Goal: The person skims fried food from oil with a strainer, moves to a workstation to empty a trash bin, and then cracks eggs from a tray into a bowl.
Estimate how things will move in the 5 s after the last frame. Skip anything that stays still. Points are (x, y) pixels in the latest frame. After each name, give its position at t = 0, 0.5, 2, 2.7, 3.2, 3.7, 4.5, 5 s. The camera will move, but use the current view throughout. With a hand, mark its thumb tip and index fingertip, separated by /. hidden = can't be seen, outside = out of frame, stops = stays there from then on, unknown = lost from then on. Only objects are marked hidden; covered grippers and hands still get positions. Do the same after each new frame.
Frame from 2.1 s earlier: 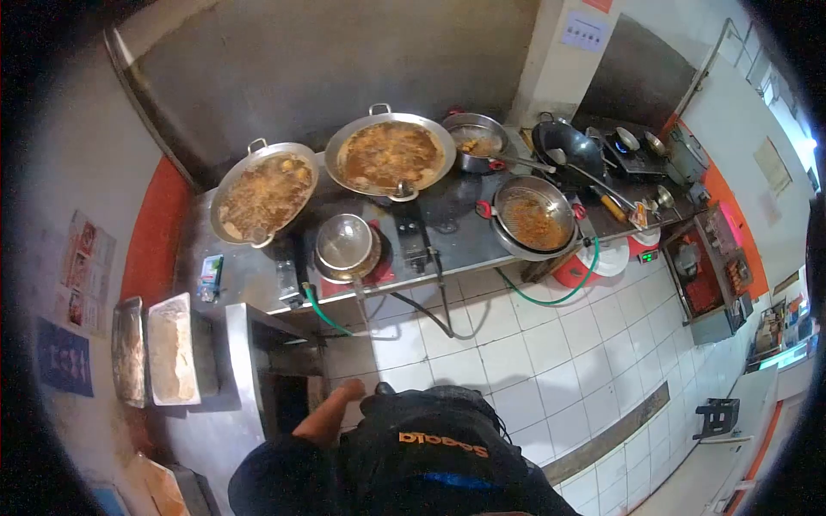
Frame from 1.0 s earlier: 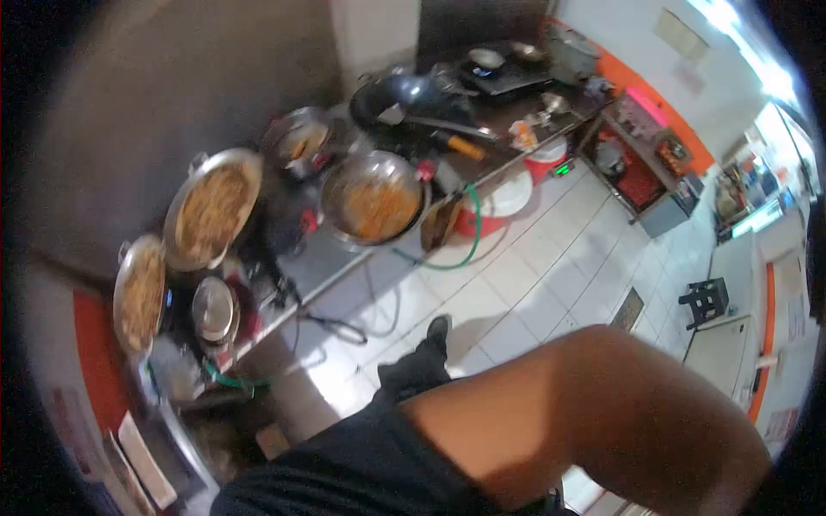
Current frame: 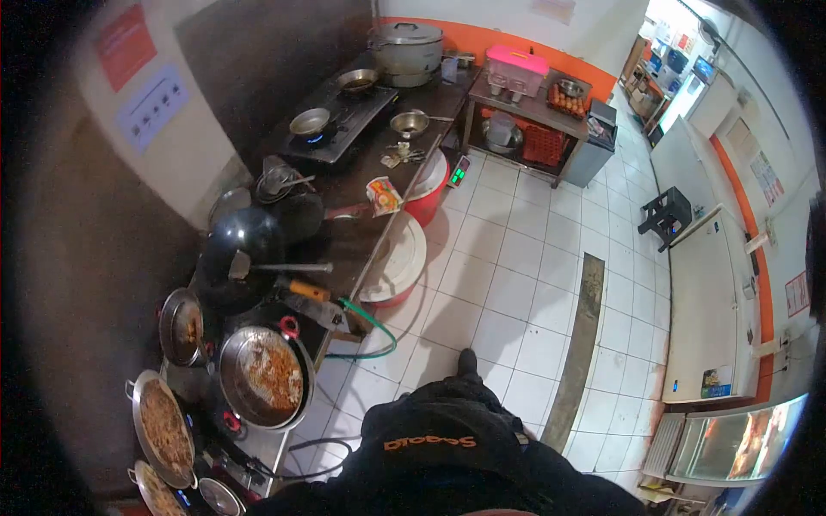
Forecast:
small steel bowl: (570, 89) (570, 89) (570, 89) (550, 110) stops
left hand: (367, 433)/(364, 430) (412, 388)/(408, 386) (536, 117)/(534, 121) (524, 96)/(521, 98) (540, 119)/(536, 126) (582, 174)/(578, 175) (593, 172)/(591, 175) (585, 159)/(581, 162)
right hand: (507, 414)/(499, 415) (533, 281)/(528, 282) (574, 99)/(573, 104) (558, 125)/(557, 127) (604, 117)/(605, 118) (604, 121)/(605, 120) (606, 117)/(605, 114) (612, 114)/(611, 109)

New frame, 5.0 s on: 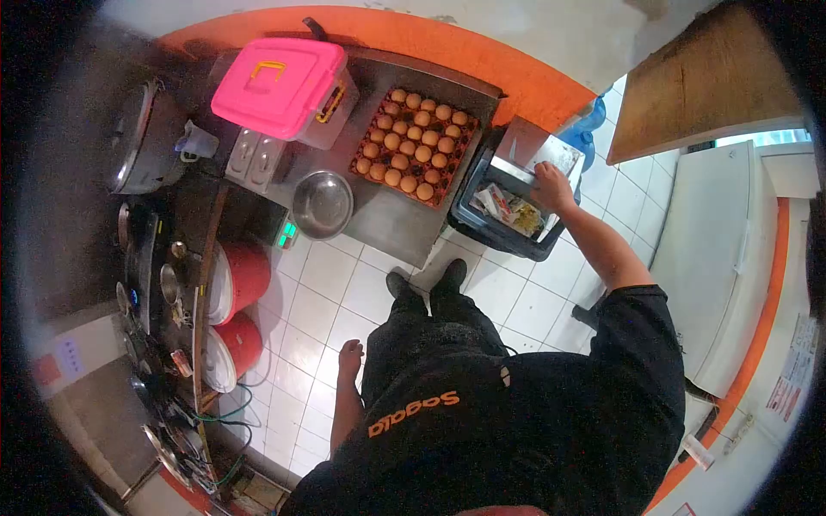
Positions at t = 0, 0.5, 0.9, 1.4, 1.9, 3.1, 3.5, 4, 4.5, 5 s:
grey swing-top bin lid: (520, 187) (524, 189) (533, 194) (586, 281) (547, 413) (538, 410) (540, 410) (553, 425) (567, 389) (588, 342)
left hand: (360, 346)/(359, 342) (368, 359)/(366, 353) (364, 342)/(364, 339) (449, 327)/(455, 315) (448, 349)/(455, 345) (442, 351)/(453, 352) (440, 365)/(451, 374) (443, 360)/(446, 361) (419, 317)/(426, 325) (416, 306)/(425, 317)
right hand: (537, 191)/(540, 173) (546, 189)/(552, 172) (560, 192)/(567, 175) (613, 299)/(626, 294) (558, 431)/(557, 430) (536, 433)/(539, 430) (542, 432)/(553, 427) (539, 443)/(547, 439) (564, 411)/(570, 405) (601, 364)/(599, 350)

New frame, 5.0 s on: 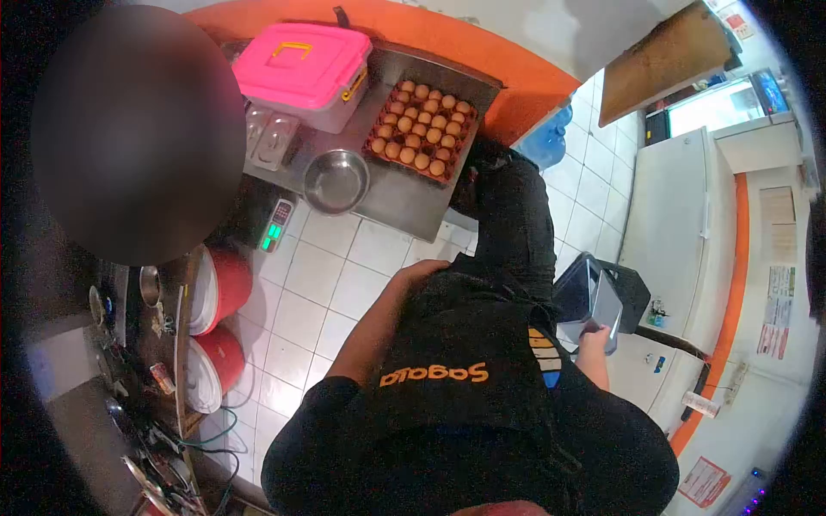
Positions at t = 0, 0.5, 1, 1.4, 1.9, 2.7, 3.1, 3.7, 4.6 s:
grey swing-top bin lid: (589, 301) (596, 274) (602, 244) (602, 252) (611, 275) (625, 343) (604, 323) (510, 291) (510, 265)
left hand: (448, 263)/(455, 275) (454, 247)/(458, 256) (455, 235)/(461, 244) (463, 232)/(471, 244) (469, 253)/(475, 261) (394, 236)/(390, 234) (324, 372)/(321, 373) (334, 426)/(327, 426) (341, 342)/(331, 340)
right hand: (604, 318)/(600, 307) (612, 288)/(606, 281) (622, 259)/(617, 253) (624, 264)/(618, 258) (632, 297)/(625, 294) (648, 349)/(639, 346) (626, 337)/(614, 335) (525, 299)/(514, 303) (514, 286)/(510, 290)

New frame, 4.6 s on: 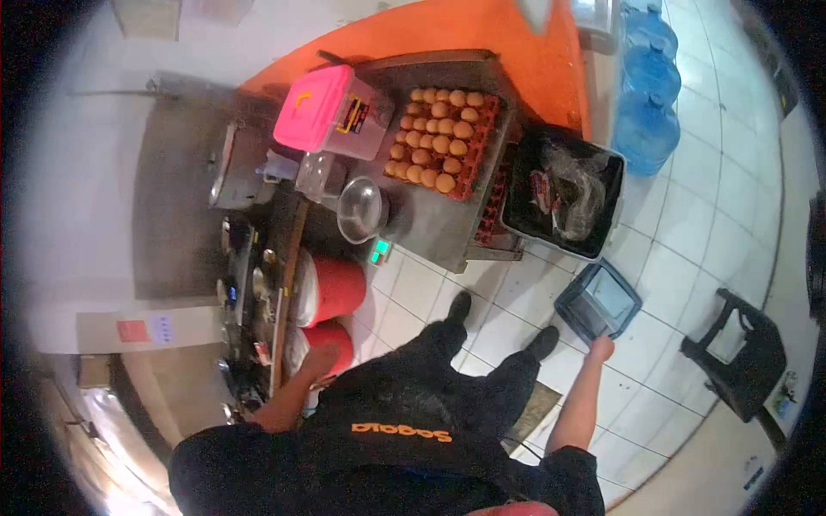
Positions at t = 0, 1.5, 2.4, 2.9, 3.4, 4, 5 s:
grey swing-top bin lid: (598, 301) (493, 267) stops
brown egg: (391, 168) (318, 183) hidden hidden hidden hidden hidden
brown egg: (401, 170) (307, 172) (326, 191) (339, 191) (343, 191) (353, 195) (348, 196)
left hand: (338, 353)/(335, 349) (312, 189)/(311, 175) (309, 196)/(318, 189) (325, 196)/(330, 187) (330, 194)/(333, 190) (337, 195)/(339, 194) (335, 198)/(340, 191)
right hand: (602, 329)/(597, 333) (293, 176)/(306, 162) (321, 181)/(325, 188) (332, 194)/(342, 184) (334, 196)/(347, 186) (350, 199)/(360, 191) (339, 195)/(349, 194)

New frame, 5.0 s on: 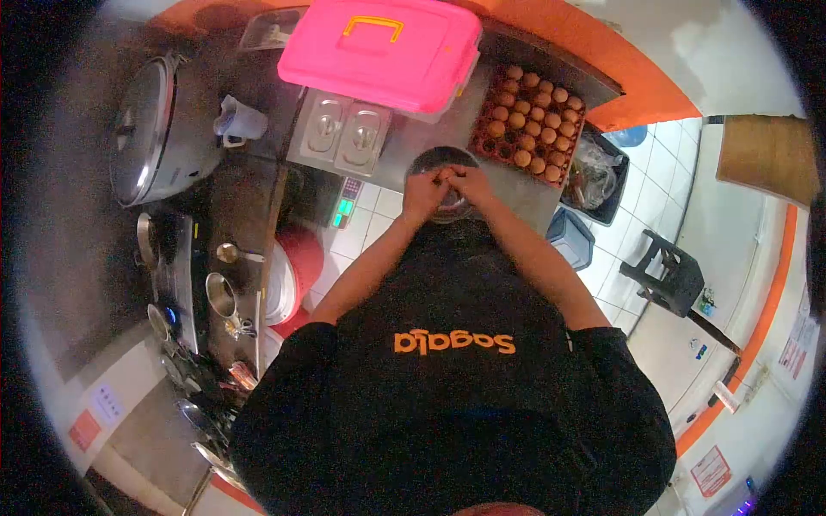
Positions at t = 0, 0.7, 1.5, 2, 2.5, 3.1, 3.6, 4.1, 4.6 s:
brown egg: hidden hidden (437, 196) (440, 188) (436, 175) (451, 181) hidden hidden hidden
brown egg: (447, 174) (447, 176) (484, 172) hidden hidden hidden hidden hidden hidden
brown egg: (523, 159) (523, 159) (523, 159) (523, 159) (516, 157) (468, 178) (456, 182) (449, 181) (451, 173)
left hand: (449, 180)/(443, 170) (443, 177)/(438, 166) (449, 168)/(458, 178) (432, 175)/(447, 174) (429, 177)/(433, 164) (458, 195)/(452, 170) (439, 181)/(436, 173) (447, 188)/(444, 175) (444, 177)/(436, 165)
right hand: (444, 175)/(446, 172) (460, 188)/(455, 167) (497, 178)/(488, 165) (534, 168)/(545, 157) (512, 160)/(524, 150) (469, 189)/(484, 168) (465, 176)/(456, 178) (452, 189)/(453, 172) (463, 184)/(458, 164)

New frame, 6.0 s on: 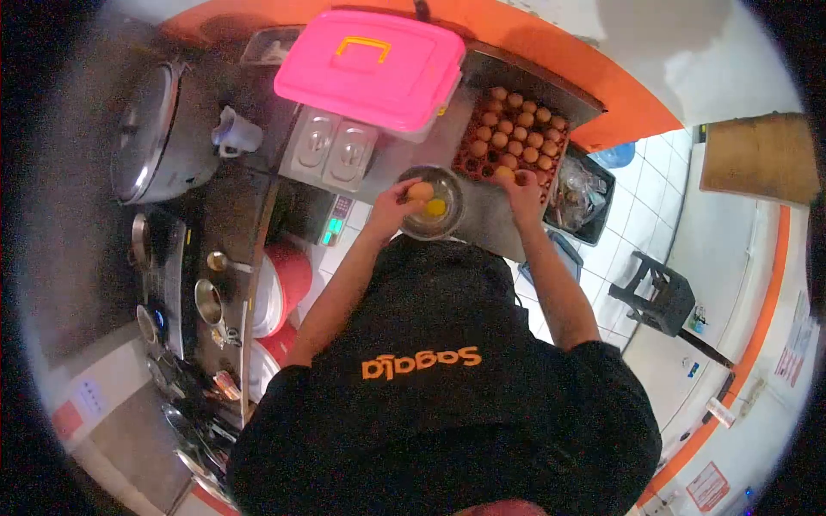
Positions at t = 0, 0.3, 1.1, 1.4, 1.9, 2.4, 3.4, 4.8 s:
brown egg: (421, 192) (432, 197) hidden hidden hidden (432, 209) (432, 195) hidden
brown egg: (503, 174) (450, 196) (431, 194) (431, 192) (429, 185) (489, 193) hidden hidden
brown egg: (533, 192) (533, 192) (533, 192) (533, 192) (533, 192) (533, 192) (475, 181) (432, 194)
left hand: (422, 203)/(422, 182) (439, 209)/(437, 184) (429, 200)/(425, 188) (427, 199)/(423, 187) (414, 186)/(416, 185) (438, 188)/(445, 195) (434, 207)/(434, 184) (428, 200)/(423, 187)
right hand: (506, 177)/(520, 173) (452, 199)/(465, 181) (436, 199)/(435, 190) (435, 200)/(435, 189) (439, 197)/(439, 174) (504, 198)/(497, 186) (473, 189)/(489, 177) (436, 202)/(436, 188)

